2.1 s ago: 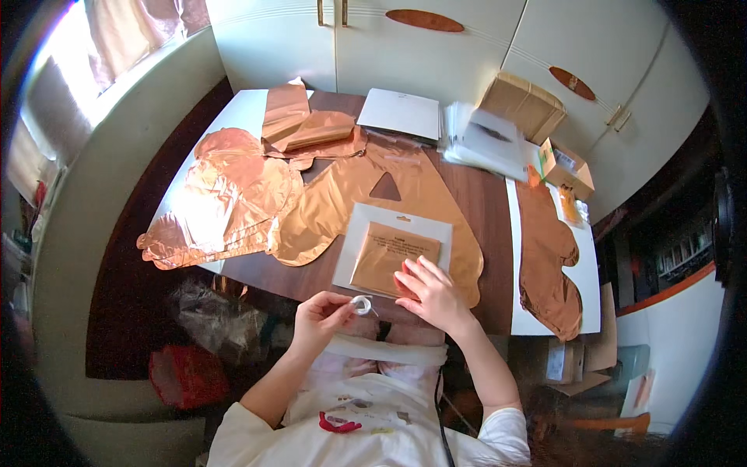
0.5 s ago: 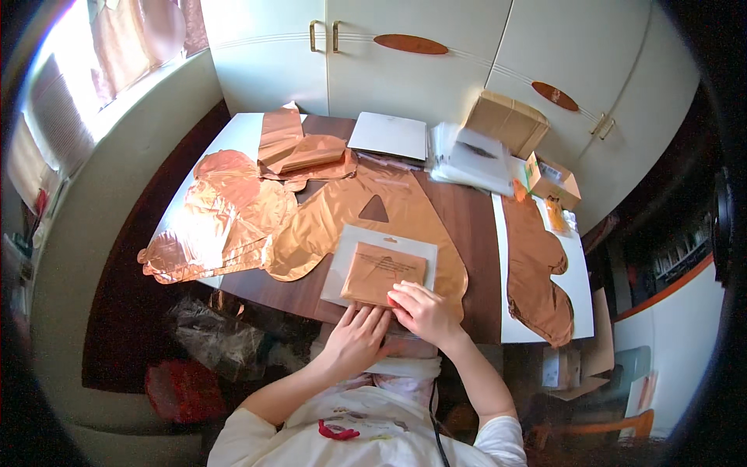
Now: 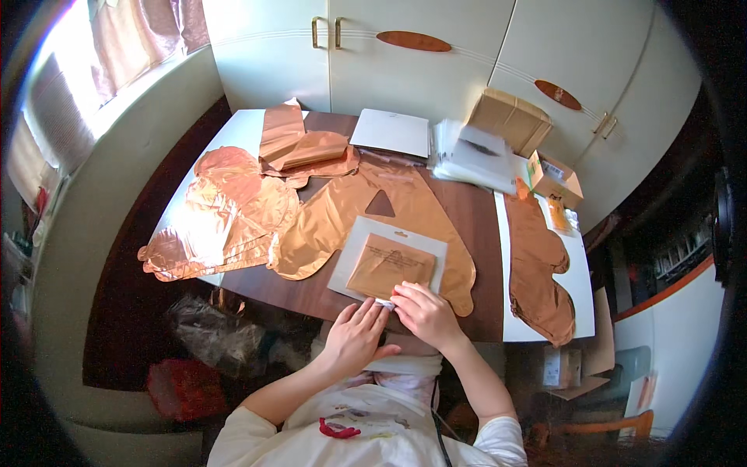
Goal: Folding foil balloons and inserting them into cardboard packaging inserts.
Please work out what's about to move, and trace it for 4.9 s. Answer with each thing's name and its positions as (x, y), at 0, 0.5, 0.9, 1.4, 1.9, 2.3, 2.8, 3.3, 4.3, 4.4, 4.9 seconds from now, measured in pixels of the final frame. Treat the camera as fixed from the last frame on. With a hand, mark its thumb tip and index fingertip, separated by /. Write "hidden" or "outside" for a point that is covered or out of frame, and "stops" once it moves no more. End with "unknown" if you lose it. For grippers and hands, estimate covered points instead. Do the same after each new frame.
left hand: (398, 348)/(385, 308) (408, 324)/(394, 294) (400, 331)/(386, 298) (363, 319)/(362, 306) (362, 315)/(366, 298) (345, 310)/(362, 298) (349, 307)/(362, 290) (355, 307)/(365, 290) stops
right hand: (400, 307)/(396, 297) (406, 302)/(400, 290) (407, 304)/(401, 292) (402, 313)/(400, 302) (414, 311)/(412, 299) (371, 329)/(368, 316) (361, 324)/(364, 320) (368, 332)/(370, 327) (420, 194)/(421, 194) (422, 204)/(425, 198) (396, 223)/(401, 216)

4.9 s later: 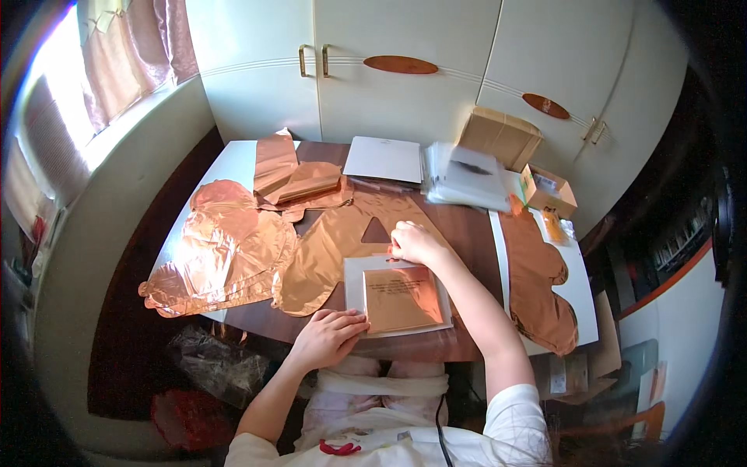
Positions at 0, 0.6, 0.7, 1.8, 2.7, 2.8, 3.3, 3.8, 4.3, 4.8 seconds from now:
thin translucent straw: hidden (423, 285) (432, 299) (445, 331) hidden hidden hidden hidden hidden hidden
thin adhesive backing strip: hidden hidden hidden hidden hidden hidden (395, 346) (476, 339) hidden hidden
left hand: (358, 337)/(367, 324) (356, 339)/(366, 324) (355, 339)/(366, 324) (356, 338)/(367, 324) (355, 340)/(367, 324) (354, 342)/(368, 324) (356, 346)/(369, 323) (349, 342)/(368, 325) (348, 364)/(363, 329) (354, 351)/(358, 336)
right hand: (392, 250)/(397, 243) (435, 283)/(437, 280) (442, 303)/(443, 300) (441, 343)/(443, 326) (363, 362)/(363, 350) (355, 361)/(354, 351) (358, 354)/(361, 350) (535, 318)/(530, 319) (445, 374)/(453, 329) (441, 367)/(450, 336)

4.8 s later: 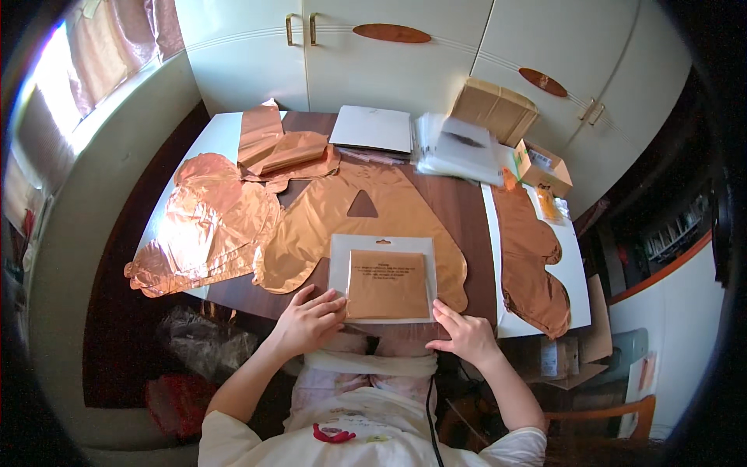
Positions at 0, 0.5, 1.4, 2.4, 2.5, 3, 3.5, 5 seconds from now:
clear balloon package with white card insert: (383, 279) (383, 281) (381, 277) (375, 278) (374, 294) (389, 301) (395, 297) (607, 341)
left hand: (339, 327)/(343, 311) (337, 316)/(338, 311) (332, 308)/(336, 298) (338, 334)/(322, 302) (330, 348)/(318, 323) (333, 337)/(333, 326) (347, 309)/(345, 290) (309, 377)/(315, 374)
right hand: (430, 345)/(439, 312) (432, 330)/(437, 315) (433, 313)/(441, 315) (422, 331)/(410, 317) (422, 337)/(417, 325) (431, 322)/(446, 297) (441, 305)/(450, 298) (602, 347)/(601, 346)

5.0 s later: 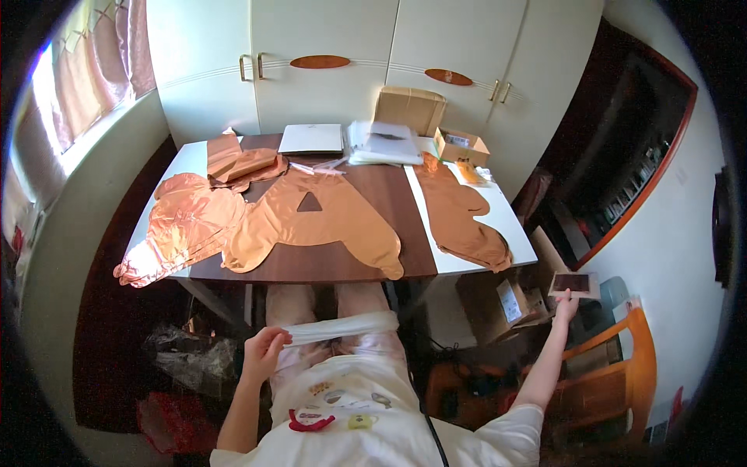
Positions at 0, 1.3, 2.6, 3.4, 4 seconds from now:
copper foil letter A balloon: (309, 217) (309, 217) (322, 228) (328, 237) (333, 235)
left hand: (283, 333)/(289, 331) (314, 340)/(318, 335) (297, 286)/(292, 267) (321, 291)/(314, 256) (331, 241)/(334, 210)
right hand: (571, 291)/(571, 292) (307, 301)/(307, 309) (312, 182)/(315, 179) (354, 180)/(355, 171) (458, 242)/(458, 229)

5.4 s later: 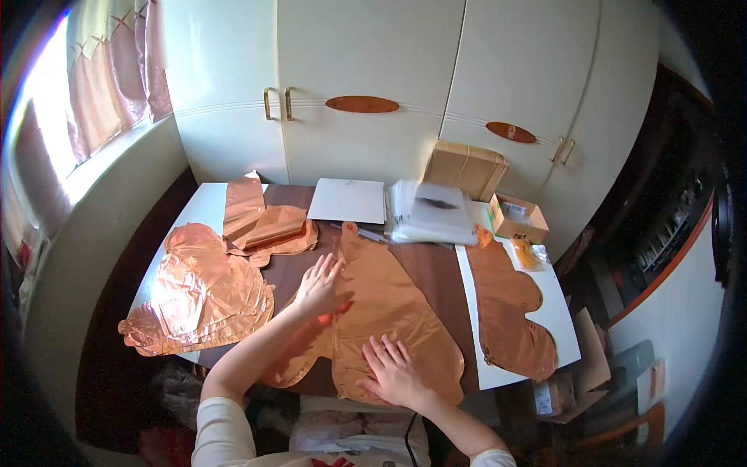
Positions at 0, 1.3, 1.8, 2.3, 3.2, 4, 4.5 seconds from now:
left hand: (352, 295)/(337, 258) (313, 282)/(303, 254) (264, 245)/(257, 236) (233, 191)/(227, 172) (254, 257)/(259, 248) (253, 234)/(245, 241) (257, 240)/(255, 231)
right hand: (358, 379)/(365, 346) (356, 294)/(356, 268) (277, 263)/(275, 251) (273, 272)/(277, 254) (285, 246)/(282, 246) (284, 247)/(283, 245) (275, 232)/(279, 222)

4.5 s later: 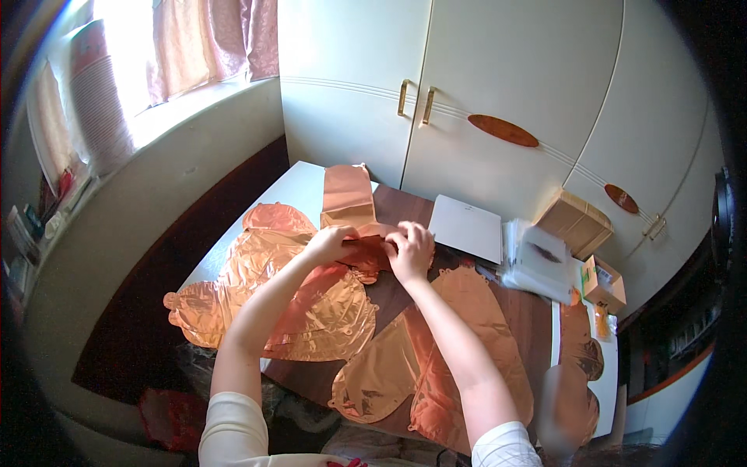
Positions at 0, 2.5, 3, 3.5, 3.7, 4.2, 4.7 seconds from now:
copper foil letter Y balloon: (369, 243) (464, 378) (450, 392) (449, 370) (451, 364) (457, 381) (454, 377)
left hand: (358, 246)/(357, 234) (435, 414)/(450, 407) (442, 413)/(462, 403) (452, 420)/(471, 413) (447, 424)/(465, 419) (432, 427)/(452, 420) (445, 372)/(450, 333)

